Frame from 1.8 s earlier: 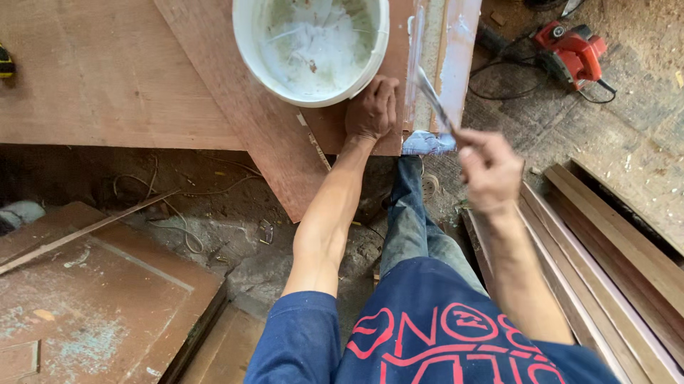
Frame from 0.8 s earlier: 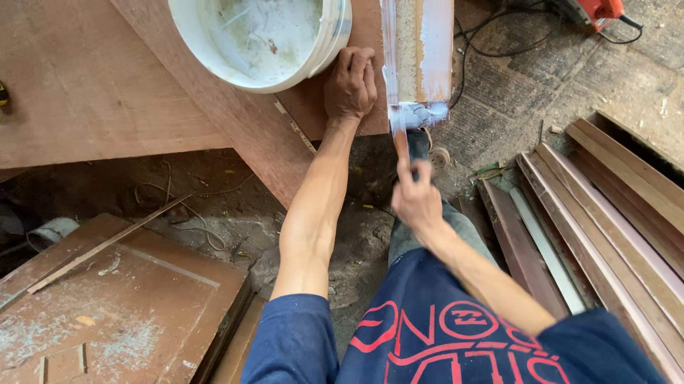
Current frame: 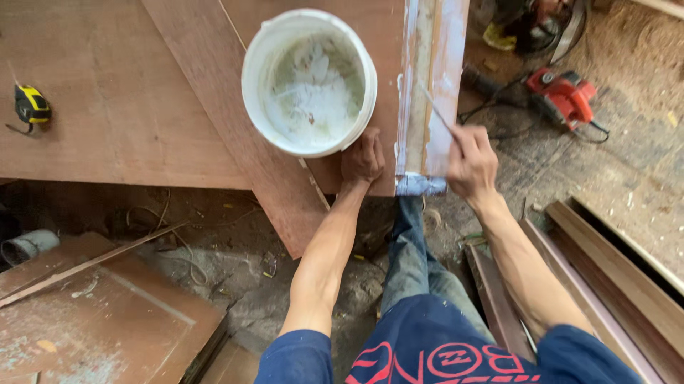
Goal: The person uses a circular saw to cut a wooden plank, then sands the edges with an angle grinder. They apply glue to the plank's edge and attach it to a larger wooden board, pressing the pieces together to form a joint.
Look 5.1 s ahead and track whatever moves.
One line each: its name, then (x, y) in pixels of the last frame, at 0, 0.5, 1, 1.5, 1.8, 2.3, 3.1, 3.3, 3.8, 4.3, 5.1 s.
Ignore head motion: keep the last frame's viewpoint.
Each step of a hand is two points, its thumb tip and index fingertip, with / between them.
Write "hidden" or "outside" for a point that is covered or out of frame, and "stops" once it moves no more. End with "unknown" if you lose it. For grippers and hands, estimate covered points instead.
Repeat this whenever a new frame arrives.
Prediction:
wooden glue spreader stick: (439, 112) (456, 15) outside outside outside outside outside outside outside (255, 226) (260, 157)
left hand: (375, 137)/(376, 130) (384, 133)/(383, 123) (386, 133)/(383, 121) (400, 112)/(393, 109) (387, 51)/(382, 48) (358, 7)/(351, 14) (356, 5)/(349, 14) (357, 5)/(350, 14) (368, 14)/(365, 19) (358, 189)/(362, 188) (303, 176)/(306, 173)
right hand: (456, 142)/(451, 129) (463, 83)/(457, 77) outside (343, 76)/(339, 76) outside outside outside outside outside (314, 136)/(309, 112) (325, 105)/(322, 107)

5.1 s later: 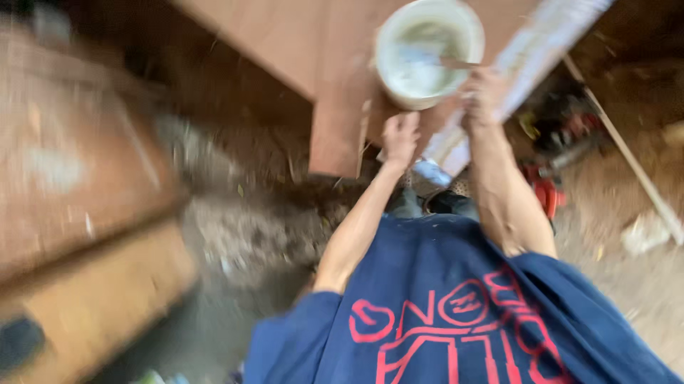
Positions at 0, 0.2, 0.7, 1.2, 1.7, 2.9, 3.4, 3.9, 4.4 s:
white plastic glue bucket: (429, 51) (429, 51) (469, 69) outside outside outside stops
wooden glue spreader stick: (440, 61) (413, 63) (433, 39) (672, 96) outside hidden hidden outside outside
long plywood strip: (344, 80) (344, 80) (344, 80) (344, 80) (344, 80) (344, 80) (353, 64) (361, 73) (542, 43)
left hand: (414, 117)/(411, 120) (401, 140)/(401, 140) (439, 153)/(435, 155) (514, 184)/(507, 193) (641, 218)/(633, 218) (442, 139)/(432, 141) (338, 163)/(341, 163) (356, 230)/(353, 223) (423, 182)/(422, 180)
right hand: (473, 70)/(469, 71) (433, 64)/(430, 61) (429, 64)/(427, 67) outside/(671, 100) outside (575, 135)/(569, 143) (412, 123)/(412, 126) (386, 144)/(388, 130) (507, 114)/(515, 102)

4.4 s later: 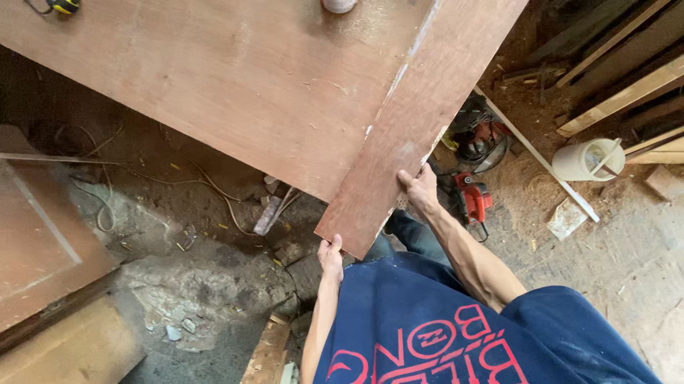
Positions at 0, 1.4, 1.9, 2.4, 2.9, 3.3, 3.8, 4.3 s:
long plywood strip: (422, 107) (406, 114) (399, 129) (402, 117) (424, 95) (435, 73) (446, 49) (443, 60)
can of nails: (340, 4) (340, 4) (340, 4) (340, 4) (340, 4) (340, 4) outside (319, 35)
left hand: (336, 234)/(337, 231) (357, 223)/(357, 228) (355, 211)/(354, 221) (359, 202)/(343, 203) (386, 131)/(383, 107) (392, 119)/(392, 97) (401, 122)/(397, 103) (397, 124)/(393, 117)
right hand: (399, 171)/(405, 159) (406, 155)/(408, 155) (407, 145)/(409, 140) (403, 148)/(404, 145) (401, 165)/(414, 161) (406, 158)/(424, 158) outside (327, 41)/(323, 31)

